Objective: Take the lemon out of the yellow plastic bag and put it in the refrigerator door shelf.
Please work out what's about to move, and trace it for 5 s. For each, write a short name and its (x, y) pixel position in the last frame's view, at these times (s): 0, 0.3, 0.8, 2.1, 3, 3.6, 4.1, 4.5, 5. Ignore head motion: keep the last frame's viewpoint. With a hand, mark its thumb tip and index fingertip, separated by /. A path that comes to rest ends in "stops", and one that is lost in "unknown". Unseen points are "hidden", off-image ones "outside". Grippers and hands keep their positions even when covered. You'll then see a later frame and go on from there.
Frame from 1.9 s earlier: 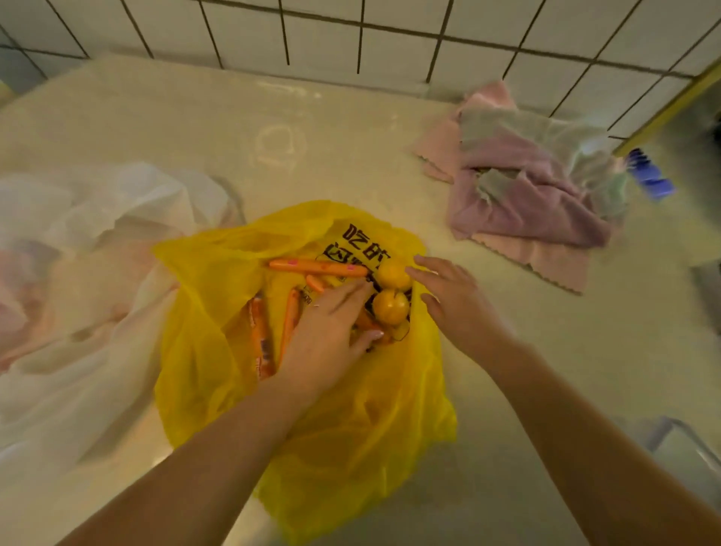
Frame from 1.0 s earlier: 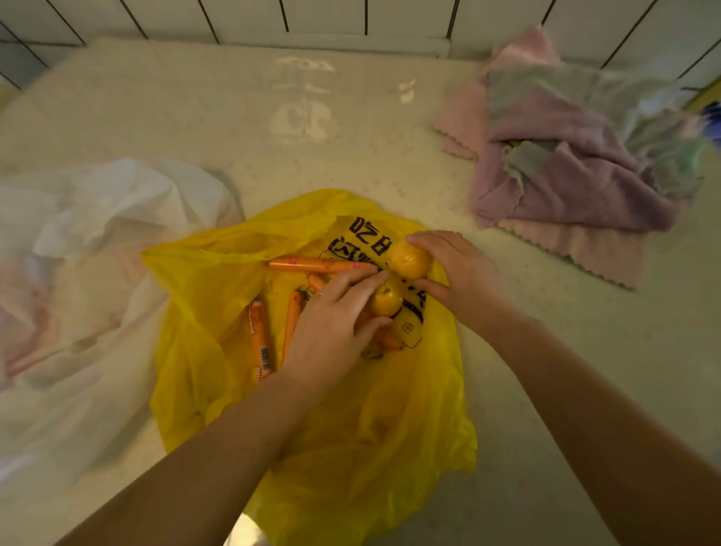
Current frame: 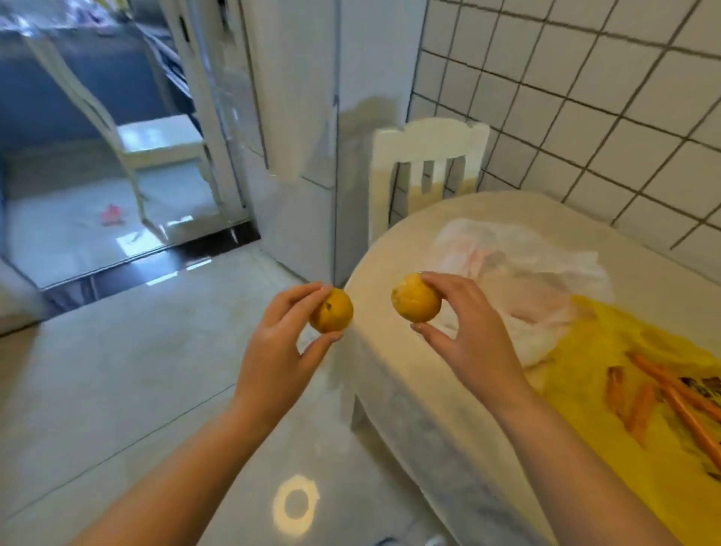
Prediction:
small smooth orange-yellow lemon: (331, 311) (161, 310) (95, 207) (204, 11) (285, 34) (287, 38) (287, 42) (272, 43) (272, 43)
large yellow lemon: (416, 298) (260, 283) (166, 184) outside (294, 46) (302, 64) (303, 66) stops
left hand: (340, 336)/(326, 287) (178, 333)/(158, 286) (109, 223)/(85, 185) (205, 24)/outside (283, 45)/(297, 24) (285, 47)/(302, 26) (283, 51)/(296, 38) (271, 36)/(283, 24) (215, 44)/(231, 33)
right hand: (409, 326)/(417, 277) (257, 313)/(254, 263) (162, 206)/(160, 165) (199, 7)/outside (274, 49)/(285, 20) (280, 61)/(293, 37) (279, 57)/(298, 33) (268, 47)/(285, 26) (198, 47)/(221, 40)

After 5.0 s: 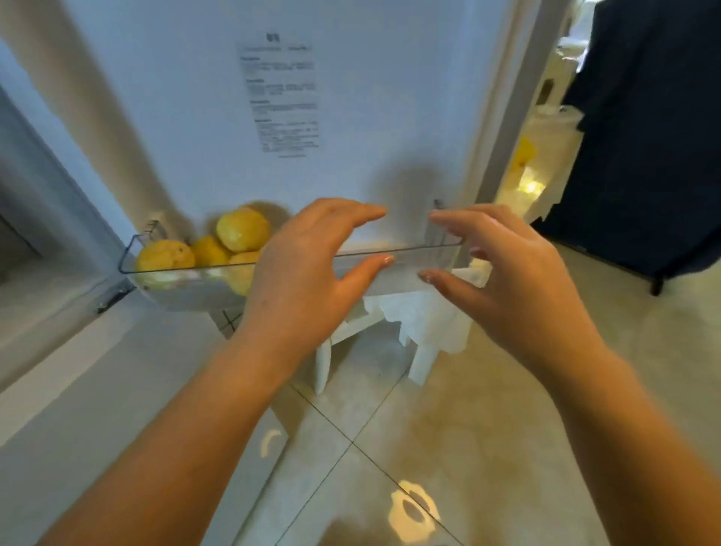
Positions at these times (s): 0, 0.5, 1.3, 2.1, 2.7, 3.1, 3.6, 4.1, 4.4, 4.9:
yellow plastic bag: hidden (470, 151) (470, 151) (470, 151) (470, 151) (472, 150) (484, 139) (479, 151) (486, 143) (486, 143)
left hand: (389, 253)/(380, 206) (720, 355)/(696, 316) (605, 208)/(595, 194) (523, 143)/(512, 136) (494, 153)/(480, 153) (493, 162)/(485, 170) (499, 154)/(495, 159) (509, 186)/(495, 190) (504, 164)/(493, 156) (497, 172)/(485, 167)
right hand: (425, 273)/(426, 211) outside (652, 215)/(646, 192) (555, 128)/(545, 118) (507, 161)/(490, 148) (504, 167)/(493, 159) (514, 162)/(502, 157) (519, 184)/(505, 181) (506, 158)/(494, 155) (500, 169)/(484, 161)

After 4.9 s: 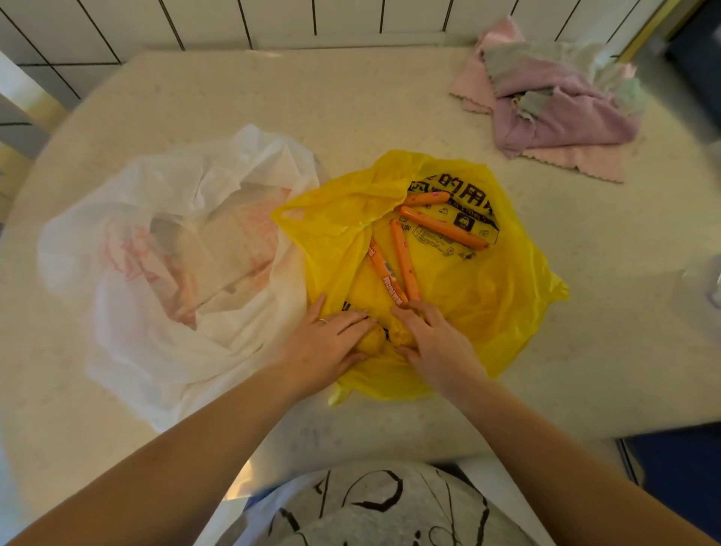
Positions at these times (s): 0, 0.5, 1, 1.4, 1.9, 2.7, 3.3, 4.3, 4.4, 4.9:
smooth yellow lemon: (370, 338) (373, 323) (225, 476) outside hidden hidden hidden outside outside outside
rough blemished lemon: (402, 331) (416, 301) (305, 368) outside hidden hidden hidden hidden hidden outside
left hand: (365, 352)/(371, 319) (381, 343)/(371, 300) (258, 526)/(183, 471) outside unknown
right hand: (397, 346)/(393, 303) (412, 327)/(406, 276) (311, 421)/(268, 366) outside unknown

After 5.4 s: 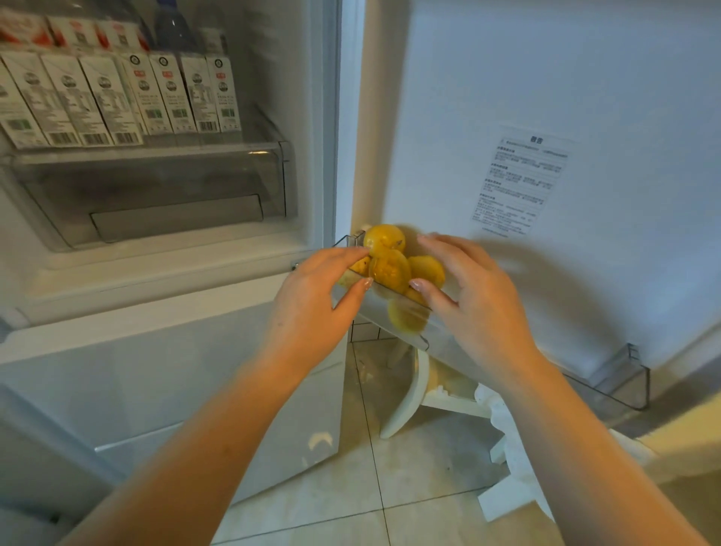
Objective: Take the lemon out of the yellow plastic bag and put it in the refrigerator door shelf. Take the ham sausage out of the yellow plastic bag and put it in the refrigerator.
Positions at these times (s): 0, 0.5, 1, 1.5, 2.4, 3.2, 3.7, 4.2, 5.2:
pair of orange ham sausages: hidden hidden (700, 290) (700, 290) (700, 290) (700, 290) (692, 285) (684, 286) (706, 284)
left hand: (368, 276)/(368, 245) (478, 459)/(459, 393) outside outside outside outside (716, 317)/(698, 300) (719, 315)/(696, 297) outside/(706, 311)
right hand: (413, 282)/(416, 233) (545, 471)/(549, 398) outside outside outside outside (711, 301)/(689, 288) (692, 292)/(674, 277) (719, 291)/(697, 279)

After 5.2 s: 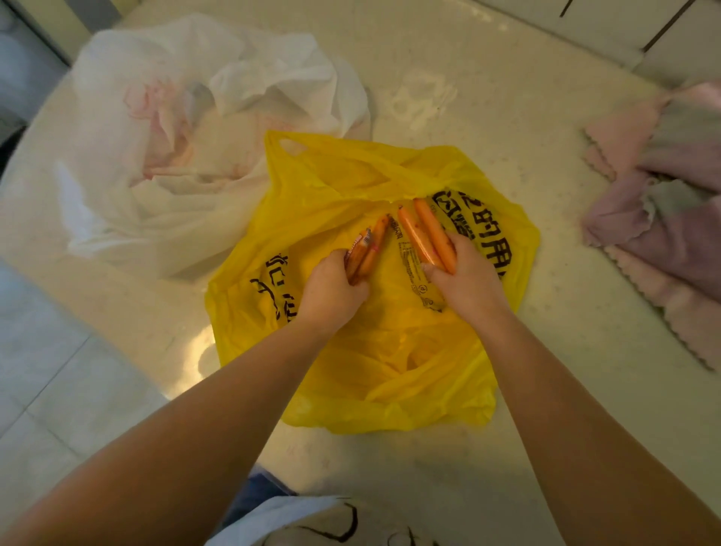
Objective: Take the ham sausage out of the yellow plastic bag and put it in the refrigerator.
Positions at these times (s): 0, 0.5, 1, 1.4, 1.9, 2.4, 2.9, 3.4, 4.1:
pair of orange ham sausages: (362, 257) (260, 284) outside outside outside outside outside outside outside
pair of orange ham sausages: (429, 239) (356, 265) outside outside outside outside outside outside outside
left hand: (364, 278)/(355, 261) (272, 288)/(278, 259) outside outside outside outside outside outside outside
right hand: (421, 259)/(442, 228) (344, 271)/(345, 243) outside outside outside outside outside outside outside

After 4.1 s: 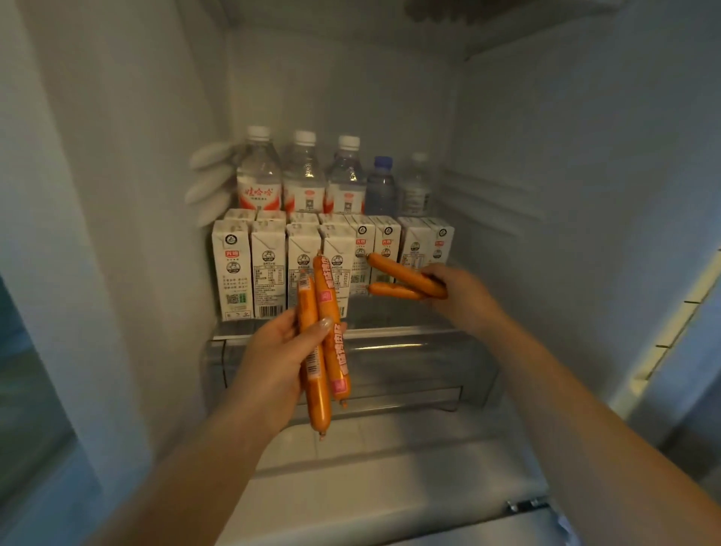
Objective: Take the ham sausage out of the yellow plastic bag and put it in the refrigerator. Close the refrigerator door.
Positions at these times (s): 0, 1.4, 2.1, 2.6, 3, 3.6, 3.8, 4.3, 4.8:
pair of orange ham sausages: (323, 343) (328, 362) (443, 277) (432, 311) (412, 313) (406, 313) (405, 314) (397, 315) (399, 316)
pair of orange ham sausages: (408, 283) (396, 300) stops
left hand: (330, 320)/(330, 299) (336, 339)/(339, 321) (439, 298)/(452, 261) (432, 325)/(450, 296) (408, 368)/(403, 328) (410, 374)/(399, 325) (422, 370)/(397, 317) (409, 369)/(389, 311) (398, 380)/(379, 346)
right hand: (423, 300)/(411, 276) (419, 312)/(416, 299) (453, 278)/(451, 253) (446, 323)/(440, 306) (464, 323)/(460, 311) (440, 314)/(437, 298) (441, 303)/(437, 289) (429, 298)/(421, 295) (459, 294)/(457, 267)

